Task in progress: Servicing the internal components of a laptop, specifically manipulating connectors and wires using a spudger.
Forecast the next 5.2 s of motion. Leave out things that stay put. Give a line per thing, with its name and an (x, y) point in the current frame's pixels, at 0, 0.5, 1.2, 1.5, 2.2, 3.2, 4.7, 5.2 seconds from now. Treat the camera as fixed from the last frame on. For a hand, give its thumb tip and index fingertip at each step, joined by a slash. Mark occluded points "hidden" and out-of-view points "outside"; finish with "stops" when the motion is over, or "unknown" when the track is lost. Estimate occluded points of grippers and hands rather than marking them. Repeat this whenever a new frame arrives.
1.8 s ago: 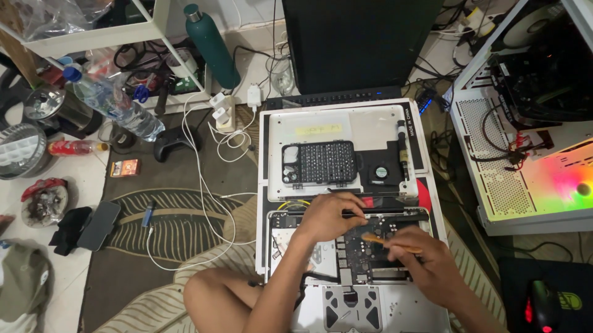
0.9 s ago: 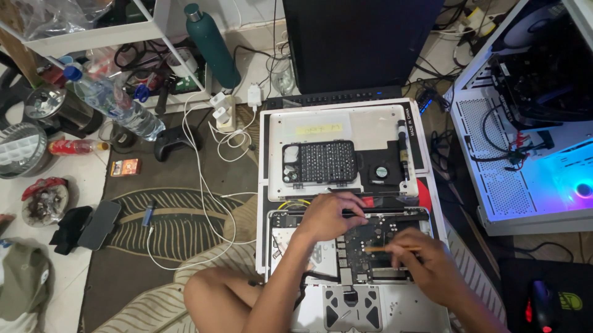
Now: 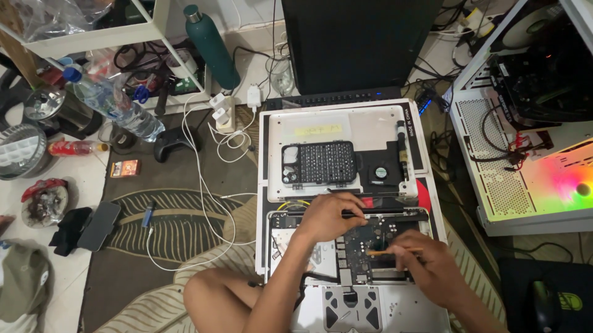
right hand: (397, 252)/(389, 255) (397, 249)/(388, 248) (398, 247)/(388, 245) (398, 248)/(388, 249) (396, 249)/(387, 246) (397, 248)/(387, 243) (396, 250)/(387, 248) (396, 252)/(387, 249)

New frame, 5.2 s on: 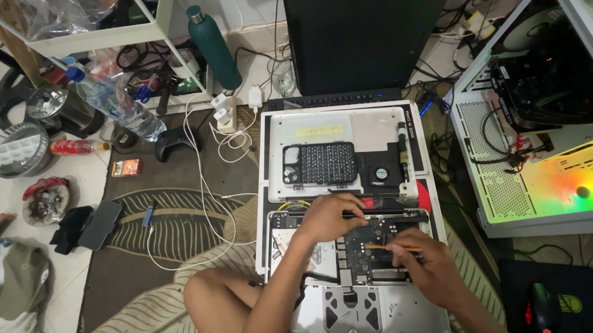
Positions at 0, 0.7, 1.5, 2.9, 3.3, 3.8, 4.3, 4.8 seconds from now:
right hand: (397, 253)/(388, 249) (395, 255)/(386, 249) (395, 254)/(386, 249) (393, 255)/(386, 251) (396, 254)/(387, 248) (393, 252)/(385, 248) (386, 255)/(384, 261) (386, 256)/(380, 258)

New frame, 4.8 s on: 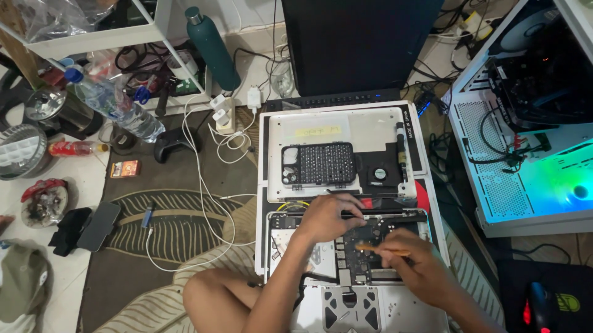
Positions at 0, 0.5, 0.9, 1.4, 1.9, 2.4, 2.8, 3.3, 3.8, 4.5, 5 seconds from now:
small orange-handled brush: (381, 250) (380, 248) (378, 254) (378, 259) (377, 261) (377, 256) (378, 257) (380, 259) (374, 263) (373, 254) (374, 247)
right hand: (385, 256)/(378, 259) (385, 258)/(377, 253) (383, 260)/(378, 260) (382, 262)/(381, 265) (380, 265)/(374, 265) (382, 261)/(375, 263) (383, 260)/(375, 261) (383, 260)/(377, 264) (379, 268)/(375, 269) (375, 263)/(369, 261) (377, 257)/(370, 253)

